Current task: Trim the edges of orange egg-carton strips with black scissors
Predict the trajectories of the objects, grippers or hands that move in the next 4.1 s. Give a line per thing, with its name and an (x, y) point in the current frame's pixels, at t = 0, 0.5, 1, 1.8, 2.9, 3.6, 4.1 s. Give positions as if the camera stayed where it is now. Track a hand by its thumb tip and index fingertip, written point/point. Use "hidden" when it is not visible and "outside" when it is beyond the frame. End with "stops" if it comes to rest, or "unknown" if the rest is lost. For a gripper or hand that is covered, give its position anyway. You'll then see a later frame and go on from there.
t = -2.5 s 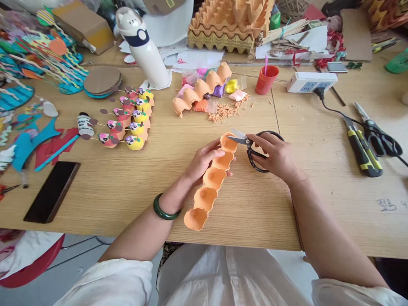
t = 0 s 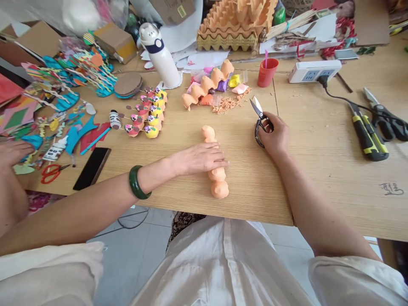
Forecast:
orange egg-carton strip: (214, 160) (245, 171) stops
black scissors: (262, 120) (288, 110) (282, 111) (283, 111) (278, 113) (279, 114) (273, 117)
left hand: (216, 162)/(229, 170) (247, 144)/(257, 130) (233, 137)/(247, 130) (189, 215)/(209, 202) (221, 112)/(229, 109) (230, 124)/(238, 115) (249, 124)/(254, 117)
right hand: (259, 127)/(259, 114) (280, 111)/(284, 104) (276, 117)/(281, 106) (275, 119)/(280, 106) (273, 121)/(275, 108) (273, 119)/(277, 109) (269, 122)/(271, 112)

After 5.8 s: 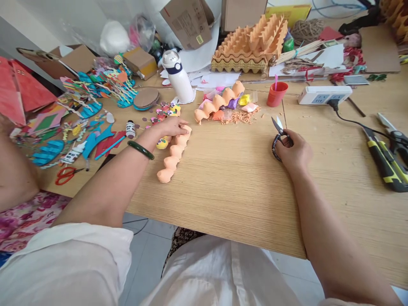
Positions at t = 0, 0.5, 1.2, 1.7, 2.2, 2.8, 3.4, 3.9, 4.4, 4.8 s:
orange egg-carton strip: hidden (177, 147) (186, 134) (177, 126) stops
orange egg-carton strip: (219, 101) (219, 101) (219, 101) (219, 101) (220, 101) (229, 116) (240, 136) (224, 134) (230, 137) (232, 138)
black scissors: (281, 136) (280, 136) (280, 135) (280, 135) (280, 137) (281, 135) (264, 140) (254, 147) (253, 148) (245, 148)
right hand: (277, 142)/(280, 132) (277, 143)/(280, 132) (277, 143)/(279, 132) (277, 143)/(278, 132) (278, 142)/(279, 132) (279, 142)/(280, 131) (257, 146)/(260, 136) (249, 152)/(248, 140) (248, 154)/(248, 141) (243, 157)/(243, 143)

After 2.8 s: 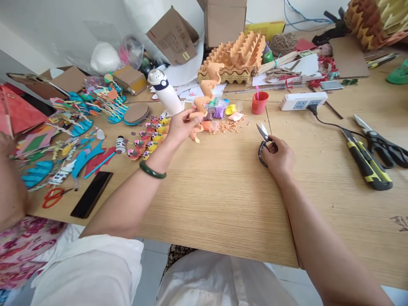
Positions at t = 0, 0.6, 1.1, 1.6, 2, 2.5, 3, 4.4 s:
orange egg-carton strip: (214, 127) (225, 146) (210, 145) (216, 148) (218, 148) (211, 151) (216, 155) (229, 156)
black scissors: (266, 141) (249, 148) (239, 156) (239, 156) (231, 157) (236, 154) (234, 161) (245, 152)
right hand: (264, 148)/(265, 137) (242, 154)/(245, 144) (234, 162)/(234, 148) (234, 163)/(233, 149) (229, 166)/(229, 152) (231, 162)/(235, 148) (223, 167)/(232, 155) (234, 160)/(238, 152)

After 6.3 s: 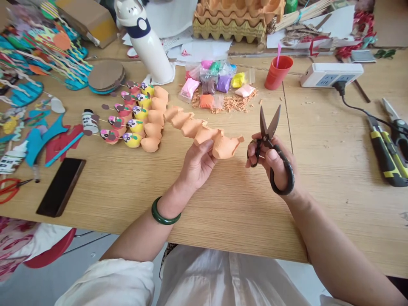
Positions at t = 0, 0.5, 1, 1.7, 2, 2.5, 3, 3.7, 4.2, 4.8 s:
orange egg-carton strip: (203, 133) (206, 133) (212, 142) (196, 138) (192, 139) (199, 142) (195, 143) (197, 144) (197, 141) (199, 142)
black scissors: (267, 143) (264, 144) (271, 138) (257, 152) (255, 152) (257, 153) (258, 154) (264, 155) (261, 155) (257, 158)
left hand: (211, 137)/(214, 131) (225, 147)/(224, 136) (217, 141)/(222, 138) (209, 139)/(209, 126) (207, 141)/(206, 126) (212, 143)/(213, 132) (210, 147)/(207, 128) (212, 150)/(209, 130) (207, 143)/(209, 130) (207, 145)/(209, 131)
right hand: (267, 152)/(253, 139) (251, 152)/(250, 140) (261, 141)/(257, 135) (239, 161)/(246, 145) (241, 161)/(244, 146) (247, 156)/(247, 156) (243, 158)/(244, 151) (249, 157)/(254, 166) (248, 159)/(243, 151) (242, 164)/(244, 149)

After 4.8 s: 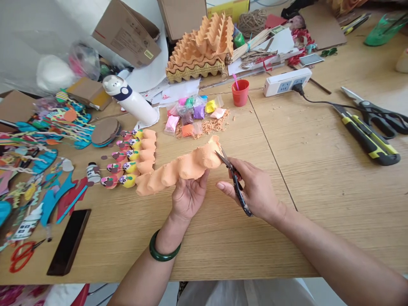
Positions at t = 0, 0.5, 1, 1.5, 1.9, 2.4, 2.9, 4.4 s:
orange egg-carton strip: (177, 171) (177, 171) (176, 167) (176, 170) (178, 168) (189, 163) (181, 166) (178, 165)
left hand: (182, 172)/(186, 159) (181, 174)/(185, 159) (178, 165)/(183, 157) (181, 170)/(184, 158) (184, 171)/(188, 157) (184, 165)/(197, 155) (186, 166)/(193, 158) (184, 166)/(192, 158)
right hand: (215, 182)/(222, 165) (222, 176)/(226, 169) (220, 172)/(220, 167) (216, 179)/(222, 166) (219, 177)/(226, 174) (222, 168)/(231, 176) (216, 180)/(219, 170) (216, 185)/(222, 182)

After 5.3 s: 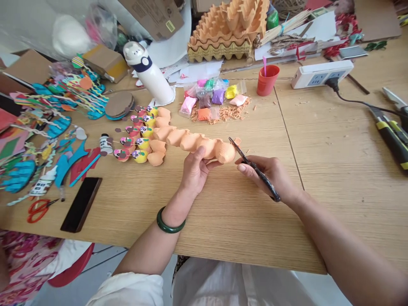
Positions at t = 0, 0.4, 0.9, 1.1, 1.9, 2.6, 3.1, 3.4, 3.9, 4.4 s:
orange egg-carton strip: (193, 143) (193, 142) (200, 145) (201, 146) (195, 140) (197, 141) (201, 142) (204, 150) (193, 160) (193, 160)
black scissors: (248, 162) (246, 167) (243, 168) (242, 168) (239, 172) (239, 172) (252, 159) (269, 146) (269, 142) (273, 145)
left hand: (203, 144)/(209, 141) (200, 143)/(209, 142) (201, 141)/(212, 144) (201, 140)/(213, 145) (199, 140)/(205, 143) (203, 143)/(208, 145) (210, 145)/(212, 148) (220, 158)/(207, 161) (249, 218)/(234, 198) outside/(351, 285)
right hand: (235, 169)/(247, 177) (234, 173)/(231, 170) (238, 173)/(235, 179) (239, 172)/(236, 181) (228, 173)/(241, 187) (225, 181)/(237, 185) (243, 150)/(245, 166) (266, 131)/(256, 144) stops

